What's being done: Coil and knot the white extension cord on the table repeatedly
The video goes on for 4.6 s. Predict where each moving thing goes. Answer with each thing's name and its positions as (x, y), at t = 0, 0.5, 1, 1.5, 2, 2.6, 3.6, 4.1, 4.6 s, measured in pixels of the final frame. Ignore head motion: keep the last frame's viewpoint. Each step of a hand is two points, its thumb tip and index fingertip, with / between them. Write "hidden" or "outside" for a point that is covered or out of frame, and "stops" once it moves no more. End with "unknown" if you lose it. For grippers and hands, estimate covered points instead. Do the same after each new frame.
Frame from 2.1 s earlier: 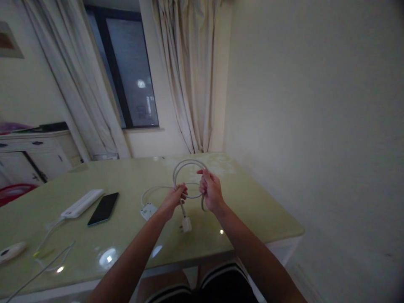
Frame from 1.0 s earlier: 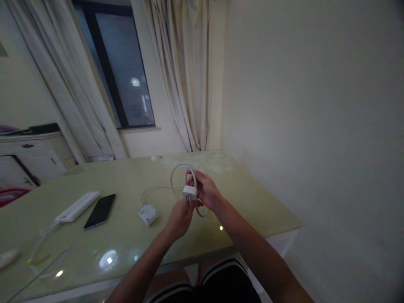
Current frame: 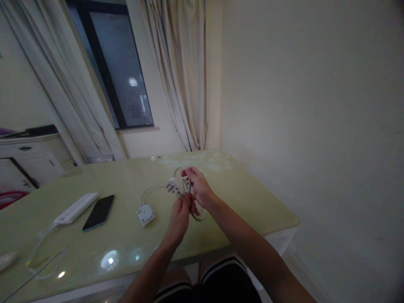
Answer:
white extension cord: (183, 194) (173, 195) (173, 195) (184, 194) (176, 198) (182, 189) (190, 183) (173, 193) (163, 187)
left hand: (190, 192)/(194, 202) (153, 181)/(151, 186) (165, 180)/(170, 180) (186, 191)/(185, 173) (163, 172)/(163, 182) (173, 180)/(179, 186) (189, 202)/(189, 189) (187, 186)/(186, 198) (147, 160)/(145, 167)
right hand: (187, 169)/(186, 171) (178, 221)/(176, 210) (179, 208)/(177, 205) (186, 180)/(185, 186) (182, 193)/(182, 187) (196, 162)/(192, 171) (209, 159)/(205, 170) (185, 184)/(179, 183) (167, 210)/(169, 202)

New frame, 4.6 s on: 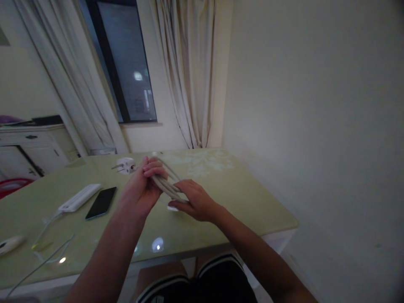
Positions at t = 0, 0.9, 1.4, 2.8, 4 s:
white extension cord: (165, 182) (191, 190) (183, 179) (227, 169) (227, 169)
left hand: (151, 154)/(148, 162) (192, 180)/(193, 190) (176, 152)/(179, 173) (181, 179)/(180, 191) (188, 184)/(186, 196)
right hand: (169, 204)/(170, 196) (194, 159)/(191, 165) (189, 167)/(190, 149) (195, 193)/(196, 192) (198, 190)/(197, 185)

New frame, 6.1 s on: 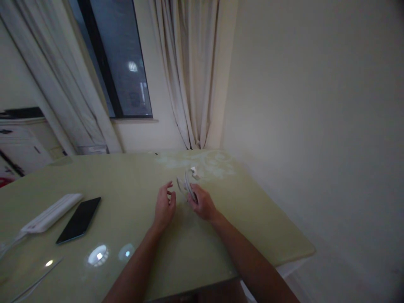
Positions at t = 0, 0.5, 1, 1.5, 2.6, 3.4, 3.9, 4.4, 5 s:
white extension cord: (189, 183) (185, 194) (196, 193) (200, 175) (199, 192) (191, 126) (181, 163) (180, 205) (182, 205)
left hand: (174, 193)/(172, 183) (169, 200)/(177, 187) (168, 190)/(167, 188) unknown
right hand: (189, 197)/(186, 188) (198, 191)/(189, 185) (203, 182)/(205, 181) (232, 170)/(233, 175) unknown

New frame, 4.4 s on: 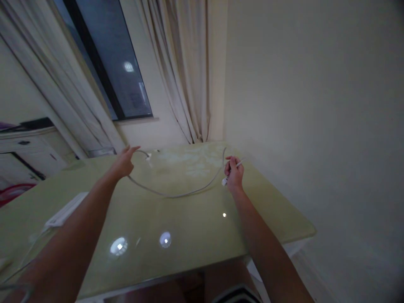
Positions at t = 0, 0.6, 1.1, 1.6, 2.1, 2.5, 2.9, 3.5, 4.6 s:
white extension cord: (180, 195) (183, 196) (190, 191) (193, 191) (186, 181) (188, 185) (191, 186) (189, 182) (178, 182)
left hand: (130, 164)/(139, 148) (157, 179)/(159, 173) (193, 195)/(196, 180) (192, 193)/(191, 192) (178, 185)/(177, 188) (185, 180)/(189, 178) (185, 178)/(186, 176) (182, 182)/(184, 180) (155, 175)/(157, 185)
right hand: (232, 157)/(227, 160) (214, 164)/(209, 163) (207, 170)/(200, 169) (216, 165)/(209, 165) (213, 165)/(207, 169) (196, 181)/(191, 188) (204, 170)/(194, 179) (222, 161)/(209, 169) (197, 184)/(194, 184)

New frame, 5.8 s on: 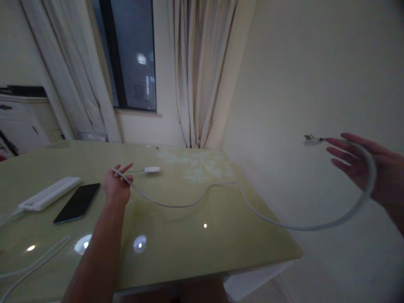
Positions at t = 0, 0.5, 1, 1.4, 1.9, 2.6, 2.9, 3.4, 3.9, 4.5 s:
white extension cord: (211, 187) (200, 167) (190, 150) (190, 159) (188, 181) (182, 180) (183, 179) (185, 184) (183, 184) (188, 180)

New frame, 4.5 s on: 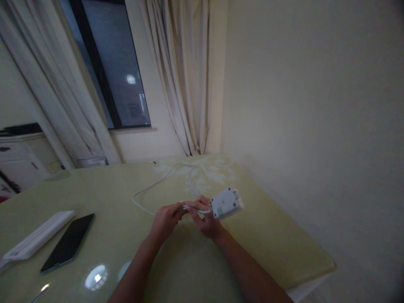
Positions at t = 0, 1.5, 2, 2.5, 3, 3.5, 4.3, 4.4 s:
white extension cord: (186, 194) (167, 209) (165, 193) (162, 170) (177, 180) (175, 188) (176, 196) (175, 196)
left hand: (186, 210)/(189, 206) (62, 206)/(44, 222) unknown
right hand: (190, 209)/(185, 205) (286, 192)/(280, 192) unknown

